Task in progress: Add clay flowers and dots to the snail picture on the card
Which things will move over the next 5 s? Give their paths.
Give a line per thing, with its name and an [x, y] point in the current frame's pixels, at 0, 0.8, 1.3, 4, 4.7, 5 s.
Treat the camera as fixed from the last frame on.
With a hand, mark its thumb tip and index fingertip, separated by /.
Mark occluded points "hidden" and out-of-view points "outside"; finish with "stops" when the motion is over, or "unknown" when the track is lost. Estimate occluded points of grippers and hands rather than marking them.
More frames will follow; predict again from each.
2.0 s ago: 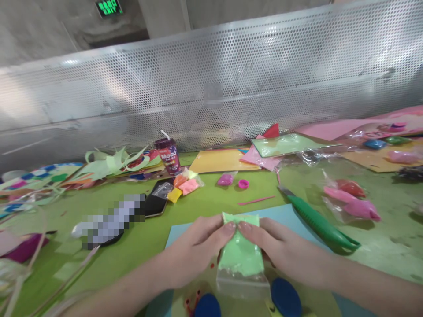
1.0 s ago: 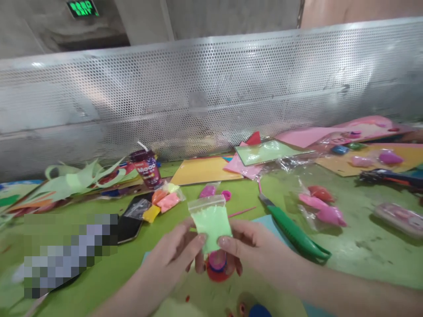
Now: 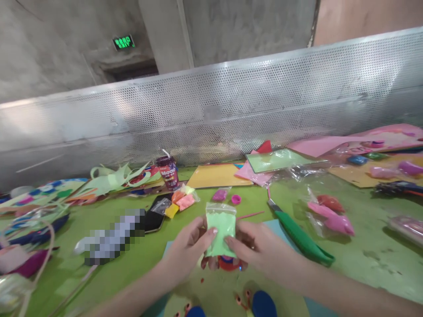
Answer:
bag of light green clay: [220, 231] [220, 226] [203, 205] [197, 207] stops
left hand: [222, 225]/[219, 233] [217, 219]/[215, 229] [197, 203]/[198, 202] [213, 236]/[225, 232] stops
right hand: [228, 235]/[241, 252] [231, 232]/[239, 251] [256, 308]/outside [262, 278]/[246, 285] unknown

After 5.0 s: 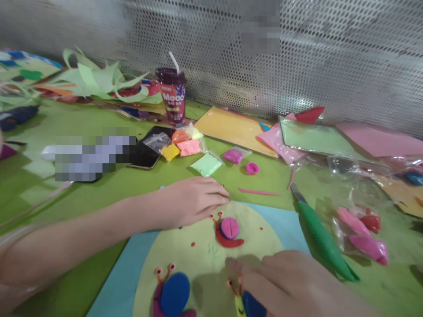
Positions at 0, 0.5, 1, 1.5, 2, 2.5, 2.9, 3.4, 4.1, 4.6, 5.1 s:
bag of light green clay: [207, 164] [211, 167] [216, 169] [218, 182] [221, 178] [218, 180] stops
bag of yellow clay: [169, 151] [169, 151] [169, 151] [169, 151] [169, 151] [169, 151] [169, 151] [170, 152] [172, 152] [208, 145] [275, 205]
left hand: [220, 207]/[231, 205] [211, 179]/[217, 165] [208, 178]/[216, 170] [218, 187]/[222, 167] [214, 176]/[220, 171] [249, 169]/[245, 147] [234, 162]/[243, 142] [202, 129]/[198, 125] [164, 139]/[162, 140] [194, 131]/[198, 123] [284, 193]/[280, 191]
right hand: [266, 285]/[251, 296] [266, 282]/[237, 282] [283, 239]/[259, 235] [275, 231]/[255, 227] [278, 222]/[261, 222] [287, 207]/[269, 203] [288, 210]/[271, 207] [280, 221]/[267, 221] [278, 218]/[266, 219] [283, 209]/[264, 198] [282, 203]/[267, 206]

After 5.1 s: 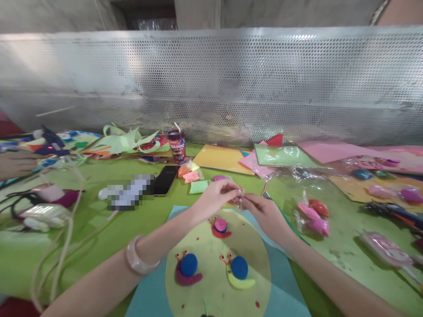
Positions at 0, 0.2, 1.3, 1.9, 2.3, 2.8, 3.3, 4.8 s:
bag of yellow clay: [233, 199] [231, 205] [240, 205] [235, 193] [239, 191] [235, 191] [234, 191] [237, 199]
left hand: [241, 193]/[241, 193] [242, 192]/[238, 194] [243, 199]/[243, 211] [241, 204]/[239, 213] [242, 205]/[243, 211] [242, 205]/[238, 213] [241, 210]/[235, 214] [240, 206]/[243, 185]
right hand: [241, 199]/[236, 204] [243, 197]/[237, 204] [247, 200]/[245, 205] [250, 200]/[247, 203] [250, 204]/[246, 209] [247, 205]/[244, 210] [251, 205]/[244, 210] [251, 201]/[243, 208]

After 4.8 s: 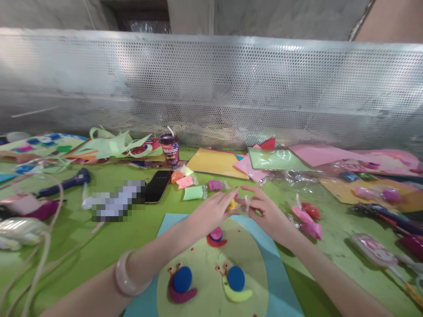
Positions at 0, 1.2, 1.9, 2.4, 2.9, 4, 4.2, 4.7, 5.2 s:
bag of yellow clay: [233, 205] [237, 207] [227, 201] [212, 185] [210, 187] [214, 194] [213, 194] [235, 213] [238, 210]
small piece of yellow clay: hidden hidden [266, 185] [256, 192] hidden [250, 216] [248, 215] [244, 216] [244, 216]
left hand: [236, 211]/[238, 190] [234, 212]/[241, 195] [226, 206]/[232, 189] [221, 186]/[220, 181] [216, 180]/[216, 184] [218, 181]/[223, 184] [218, 181]/[222, 183] [237, 199]/[246, 195] [236, 201]/[235, 206]
right hand: [247, 206]/[239, 214] [248, 204]/[244, 211] [263, 187]/[261, 189] [254, 191]/[253, 201] [246, 202]/[241, 205] [247, 216]/[243, 217] [248, 218]/[242, 218] [245, 202]/[243, 204] [247, 202]/[246, 205]

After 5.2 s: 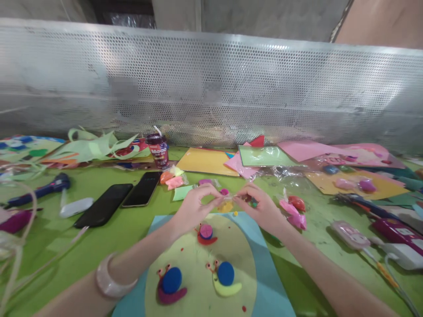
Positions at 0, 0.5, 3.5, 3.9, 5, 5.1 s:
bag of yellow clay: [227, 206] [228, 214] [202, 167] stops
bag of blue clay: [330, 169] [330, 169] hidden [249, 177] [224, 192] [226, 192]
left hand: [225, 198]/[224, 202] [226, 201]/[227, 206] [207, 183]/[210, 185] [213, 179]/[219, 180] [228, 200]/[224, 204] [228, 201]/[224, 204]

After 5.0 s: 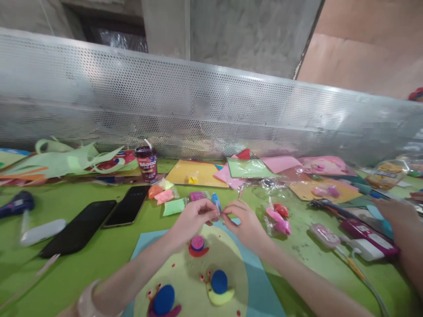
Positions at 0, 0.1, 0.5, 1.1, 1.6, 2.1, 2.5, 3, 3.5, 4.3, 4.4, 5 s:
left hand: [221, 211]/[217, 215] [221, 211]/[218, 215] [223, 216]/[219, 219] [224, 217]/[224, 222] [222, 214]/[221, 222] [222, 217]/[222, 225] [221, 220]/[220, 224] [221, 223]/[218, 223] [220, 224]/[219, 223] [221, 222]/[221, 225] [221, 221]/[223, 225] [225, 223]/[220, 205]
right hand: [224, 214]/[222, 220] [223, 215]/[222, 219] [227, 217]/[224, 220] [229, 219]/[227, 222] [228, 214]/[226, 218] [228, 220]/[227, 224] [229, 218]/[228, 227] [230, 219]/[227, 220] [229, 221]/[227, 223] [229, 220]/[228, 226] [229, 220]/[227, 226] [234, 204]/[235, 214]

